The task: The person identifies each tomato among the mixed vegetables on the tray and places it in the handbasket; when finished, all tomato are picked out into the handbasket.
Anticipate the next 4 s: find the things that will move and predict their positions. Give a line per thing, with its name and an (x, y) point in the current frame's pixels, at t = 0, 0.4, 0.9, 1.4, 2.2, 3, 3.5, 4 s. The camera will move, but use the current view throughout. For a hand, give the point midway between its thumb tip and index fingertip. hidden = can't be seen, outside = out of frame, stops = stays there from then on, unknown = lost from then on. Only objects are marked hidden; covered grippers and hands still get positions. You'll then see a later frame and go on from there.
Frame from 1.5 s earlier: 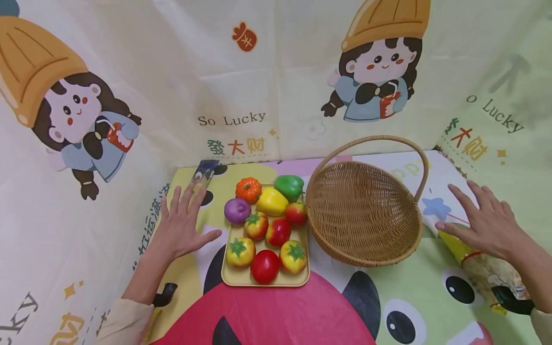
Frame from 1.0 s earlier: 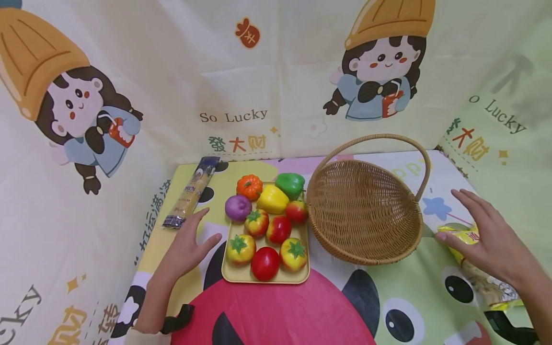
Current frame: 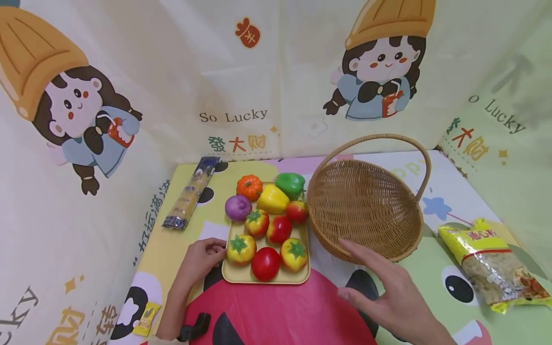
yellow tomato with green leaves: (293, 254) (293, 254) (293, 254) (294, 254) (294, 254) (293, 255) (294, 262) (317, 256)
right hand: (340, 268) (306, 271) (299, 260) (295, 252) (292, 253) (291, 254) (291, 261) (314, 257)

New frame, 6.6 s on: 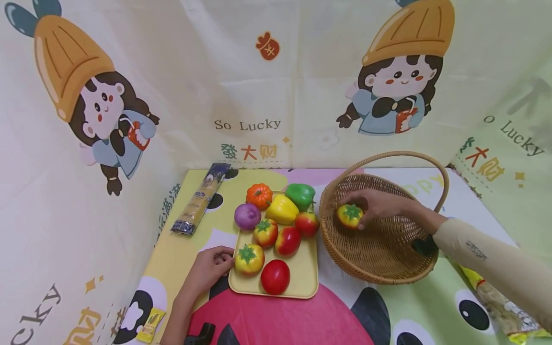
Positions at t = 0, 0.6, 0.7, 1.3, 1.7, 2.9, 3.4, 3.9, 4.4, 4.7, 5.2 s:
right hand: (349, 217) (348, 222) (348, 222) (349, 222) (350, 222) (350, 220) (349, 214) (352, 196) (353, 212) (326, 256) (285, 288)

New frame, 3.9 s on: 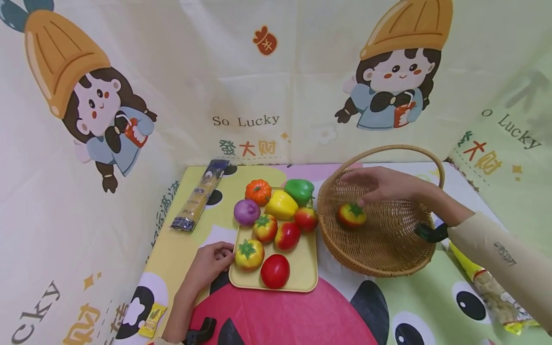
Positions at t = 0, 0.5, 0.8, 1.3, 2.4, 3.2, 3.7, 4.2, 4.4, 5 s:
red tomato: (275, 271) (275, 271) (275, 271) (275, 271) (273, 271) (273, 272) (275, 274) (299, 265) (315, 263) (351, 246)
right hand: (351, 191) (352, 207) (326, 251) (284, 283) (270, 271) (271, 272) (274, 274) (298, 264) (314, 261) (353, 246)

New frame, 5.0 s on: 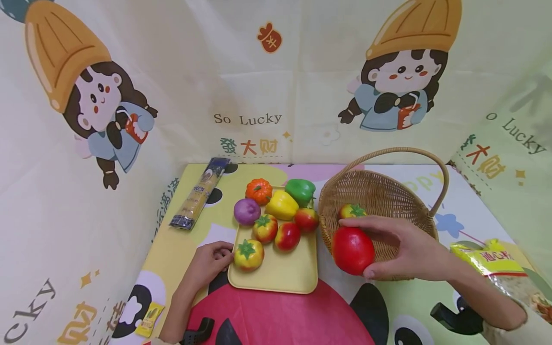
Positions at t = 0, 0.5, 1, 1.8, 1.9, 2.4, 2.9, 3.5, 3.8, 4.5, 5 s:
red tomato: (353, 249) (360, 235) (357, 226) (345, 224) (344, 224) (342, 226) (340, 228) stops
right hand: (355, 250) (362, 236) (357, 226) (345, 226) stops

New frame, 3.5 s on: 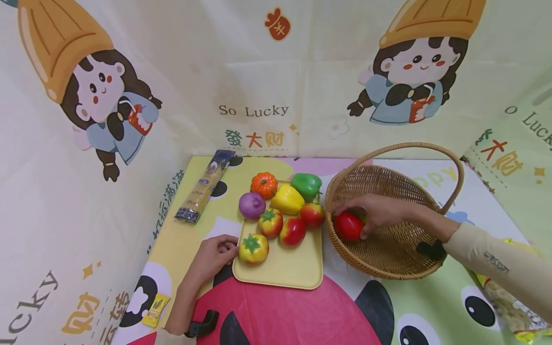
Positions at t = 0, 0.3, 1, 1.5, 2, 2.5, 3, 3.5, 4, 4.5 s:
right hand: (348, 228) (349, 227) (350, 228) (351, 227) (352, 226) (359, 219) (367, 222) (300, 260) (263, 261) (258, 257)

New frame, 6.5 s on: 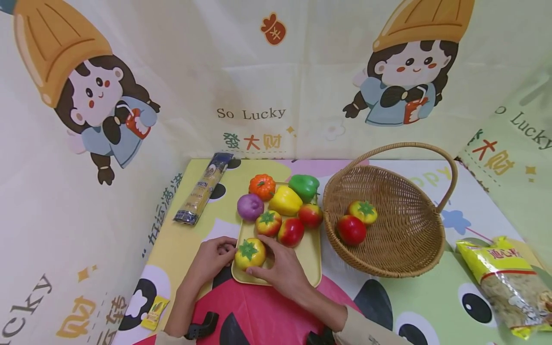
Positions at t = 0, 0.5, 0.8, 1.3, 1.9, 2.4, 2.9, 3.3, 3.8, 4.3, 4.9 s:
yellow tomato with green leaves: (250, 254) (255, 255) (265, 258) (296, 265) (365, 241) (379, 238) (385, 227) (381, 227) (379, 228) (378, 229) (384, 232)
right hand: (250, 255) (254, 256) (266, 260) (301, 265) (377, 241) (389, 234) (392, 223) (387, 224) (384, 226) (382, 227) (386, 230)

